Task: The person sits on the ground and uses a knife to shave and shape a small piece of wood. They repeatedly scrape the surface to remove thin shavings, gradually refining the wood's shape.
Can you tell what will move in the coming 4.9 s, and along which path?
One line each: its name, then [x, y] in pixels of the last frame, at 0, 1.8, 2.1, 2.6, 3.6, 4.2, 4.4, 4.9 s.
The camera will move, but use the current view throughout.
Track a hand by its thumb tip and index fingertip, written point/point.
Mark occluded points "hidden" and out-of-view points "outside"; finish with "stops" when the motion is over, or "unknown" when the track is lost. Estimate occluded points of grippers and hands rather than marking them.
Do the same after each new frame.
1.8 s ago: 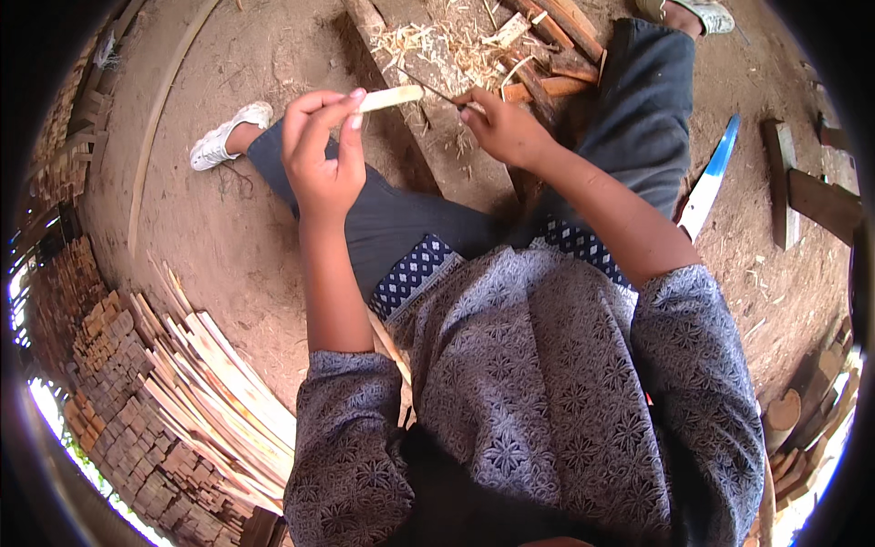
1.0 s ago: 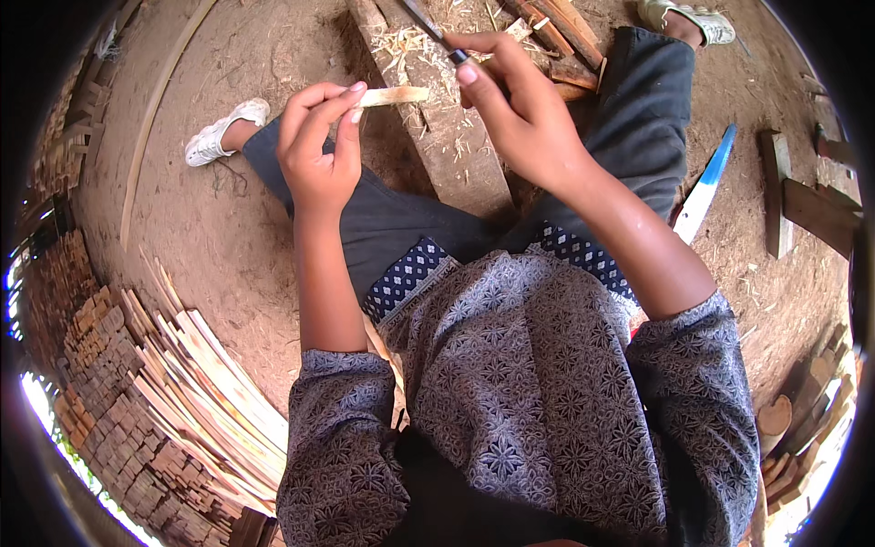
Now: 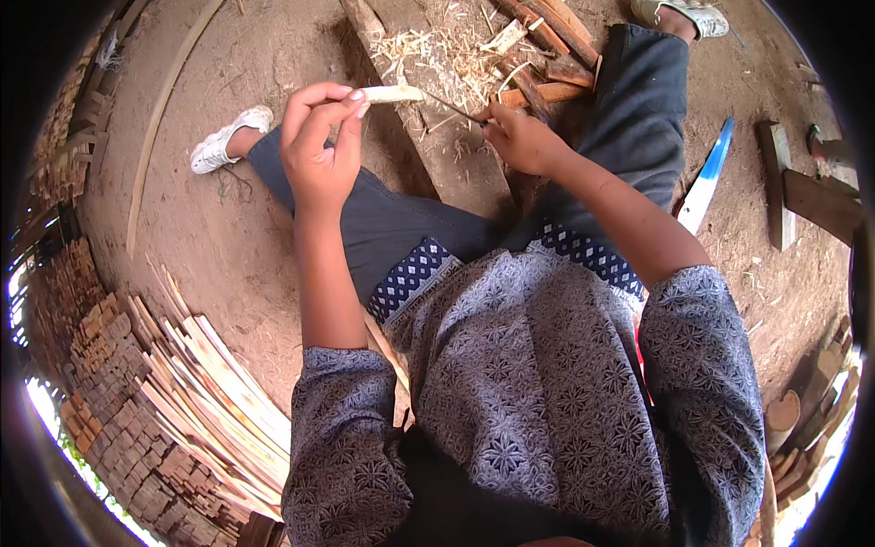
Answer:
small carving knife: [465, 114] [427, 50] [403, 79] [438, 95] [406, 98] [409, 92] [385, 72] [378, 75]
left hand: [362, 108]/[358, 101] [352, 107]/[352, 100] [350, 100]/[349, 92] [367, 94]/[369, 86] [356, 109]/[351, 111] [343, 109]/[342, 105] [350, 107]/[350, 101] [341, 100]/[340, 93]
right hand: [482, 129]/[483, 116] [442, 110]/[436, 88] [439, 109]/[433, 90] [458, 108]/[450, 89] [441, 114]/[436, 101] [436, 115]/[428, 98] [425, 117]/[411, 88] [426, 116]/[414, 100]

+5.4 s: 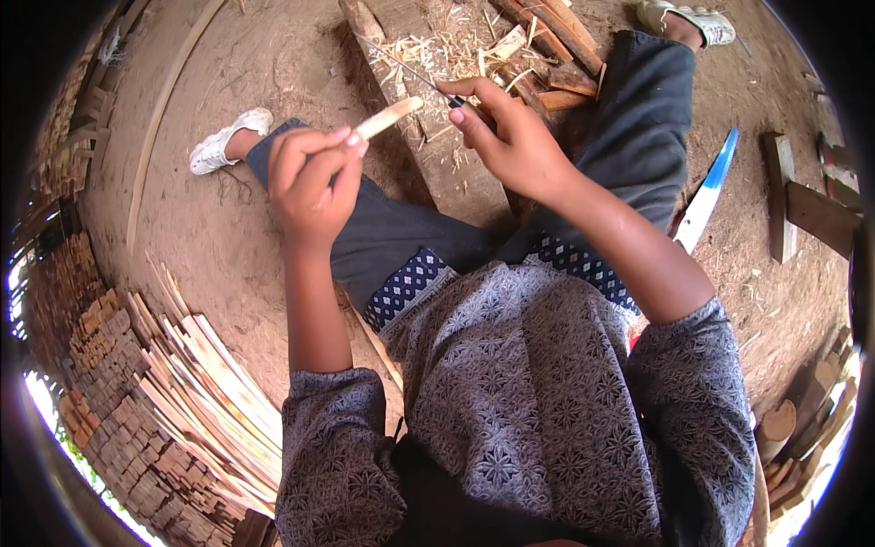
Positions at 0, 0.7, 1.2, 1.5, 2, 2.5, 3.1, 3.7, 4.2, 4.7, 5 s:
pale wooden stick: [383, 119] [379, 110] [377, 113] [365, 110] [366, 109] [377, 92] [383, 95] [385, 107] [375, 106] [375, 110] [373, 114]
small carving knife: [431, 85] [444, 117] [436, 112] [389, 84] [433, 105] [442, 107] [437, 102] [458, 110] [446, 113] [445, 112] [412, 92]
left hand: [357, 141]/[356, 141] [369, 121]/[364, 116] [358, 124]/[350, 123] [337, 125]/[331, 120] [340, 124]/[335, 121] [353, 97]/[347, 90] [361, 103]/[355, 97] [358, 106]/[353, 100] [349, 124]/[343, 120] [352, 129]/[345, 127] [349, 123]/[344, 119]
right hand: [453, 114]/[442, 91] [458, 136]/[463, 129] [449, 129]/[449, 114] [415, 116]/[406, 96] [452, 124]/[444, 108] [458, 125]/[448, 107] [458, 110]/[453, 111] [468, 116]/[469, 110] [456, 128]/[457, 116] [455, 125]/[457, 112] [435, 121]/[433, 107]

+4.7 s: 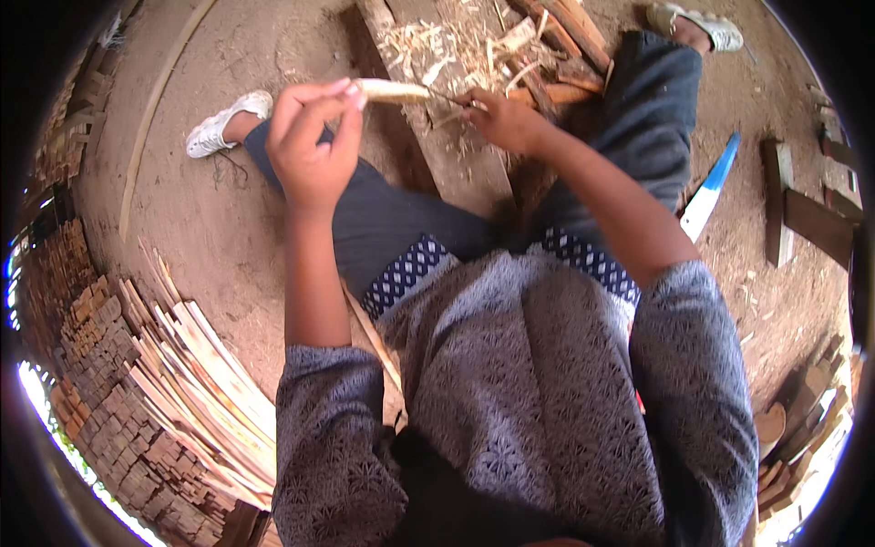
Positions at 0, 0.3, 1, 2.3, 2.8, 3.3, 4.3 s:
pale wooden stick: [387, 90] [385, 94] [382, 101] [376, 67] [385, 69] [373, 78] [394, 79]
small carving knife: [453, 100] [422, 77] [457, 91] [450, 85] [444, 87] [451, 82] [435, 73]
left hand: [362, 109]/[355, 105] [360, 102]/[355, 97] [346, 115]/[338, 109] [349, 68]/[343, 62] [361, 72]/[355, 67] [333, 95]/[330, 79] [372, 89]/[372, 80]
right hand: [462, 113]/[464, 101] [444, 107]/[441, 93] [473, 107]/[468, 97] [459, 96]/[451, 80] [465, 101]/[457, 87] [467, 108]/[461, 85] [454, 93]/[446, 77]

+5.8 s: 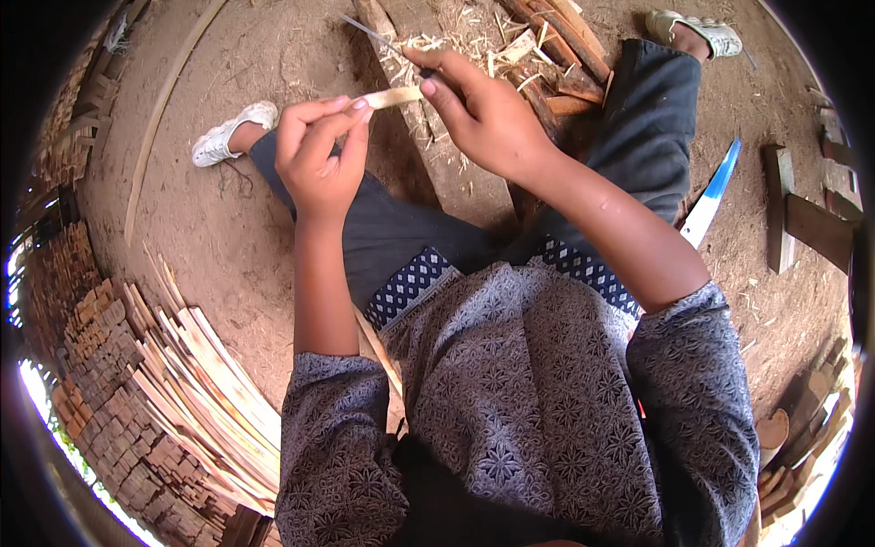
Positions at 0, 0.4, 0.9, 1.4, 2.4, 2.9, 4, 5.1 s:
small carving knife: [403, 55] [421, 72] [411, 68] [426, 57] [440, 101] [435, 84] [436, 93] [445, 94]
left hand: [365, 113]/[361, 109] [377, 113]/[374, 109] [378, 113]/[378, 108] [383, 134]/[378, 128] [391, 126]/[388, 124] [387, 121]/[385, 115] [387, 107]/[384, 101] [376, 117]/[373, 111]
right hand: [425, 89]/[412, 62] [439, 99]/[431, 75] [433, 94]/[422, 68] [449, 96]/[432, 56] [458, 119]/[469, 111] [449, 105]/[466, 104] [462, 112]/[467, 101] [473, 95]/[468, 99]

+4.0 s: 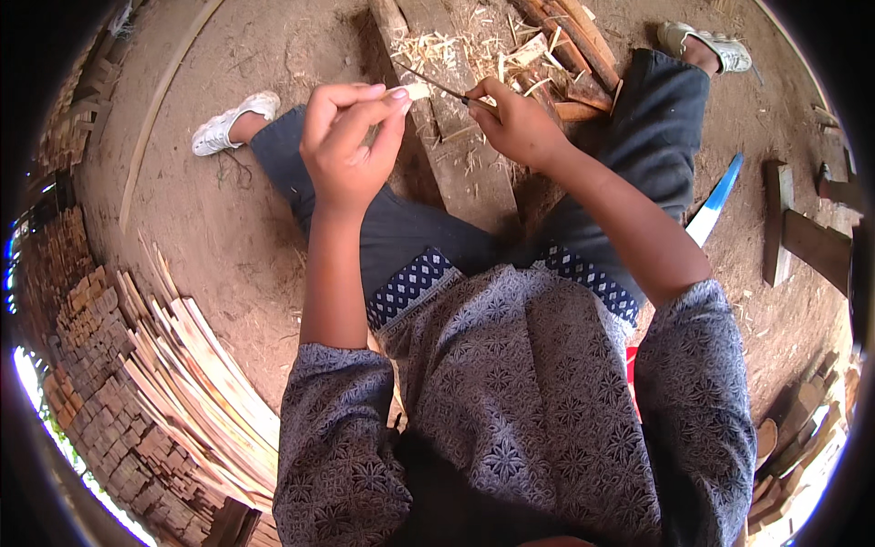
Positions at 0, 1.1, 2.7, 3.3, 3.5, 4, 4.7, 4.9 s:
pale wooden stick: [412, 92] [404, 95] [407, 110] [406, 116] [403, 109] [430, 145] [431, 76] [433, 79]
small carving knife: [448, 90] [457, 92] [443, 98] [444, 109] [437, 98] [466, 147] [492, 106] [451, 106]
left hand: [402, 102]/[400, 96] [390, 111]/[389, 105] [397, 133]/[397, 132] [392, 140]/[385, 140] [389, 135]/[380, 134] [439, 200]/[430, 186] [460, 134]/[441, 126] [458, 135]/[427, 128]
right hand: [474, 112]/[478, 101] [485, 95]/[479, 99] [491, 107]/[480, 109] [499, 117]/[487, 121] [492, 102]/[484, 101] [501, 163]/[502, 151] [505, 123]/[504, 109] [487, 124]/[475, 107]

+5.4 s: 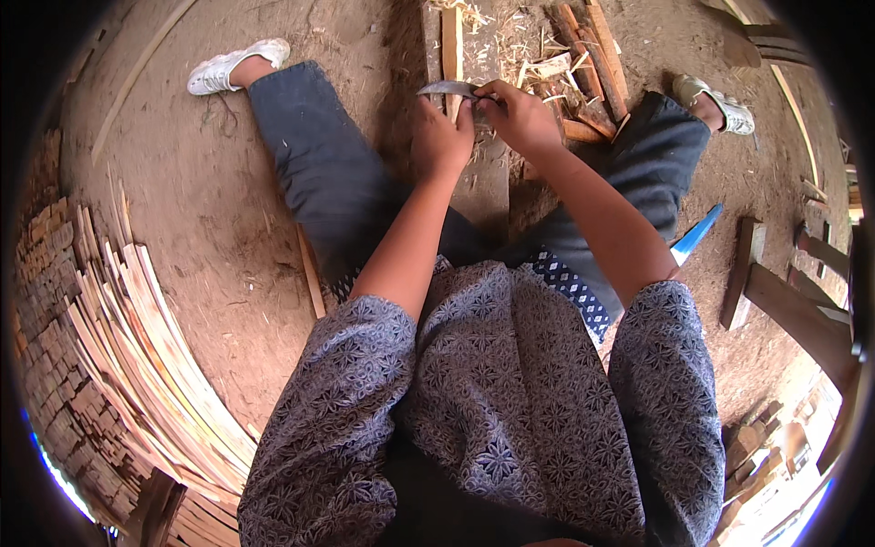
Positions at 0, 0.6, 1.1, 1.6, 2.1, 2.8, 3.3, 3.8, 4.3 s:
small carving knife: [462, 89] [460, 42] [460, 93] [464, 71] [457, 86] [466, 93] [455, 86] [467, 77] [463, 34]
left hand: [466, 103]/[425, 100] [468, 110]/[427, 101] [467, 108]/[437, 112] [468, 109]/[431, 105] [469, 107]/[436, 108] [464, 111]/[430, 108] [460, 110]/[431, 108] [461, 110]/[423, 87] [462, 112]/[424, 84]
right hand: [484, 104]/[482, 96] [479, 58]/[479, 58] [474, 102]/[487, 101] [476, 79]/[490, 80] [471, 95]/[483, 94] [480, 101]/[493, 101] [468, 88]/[483, 88] [479, 84]/[492, 83] [470, 51]/[487, 50]

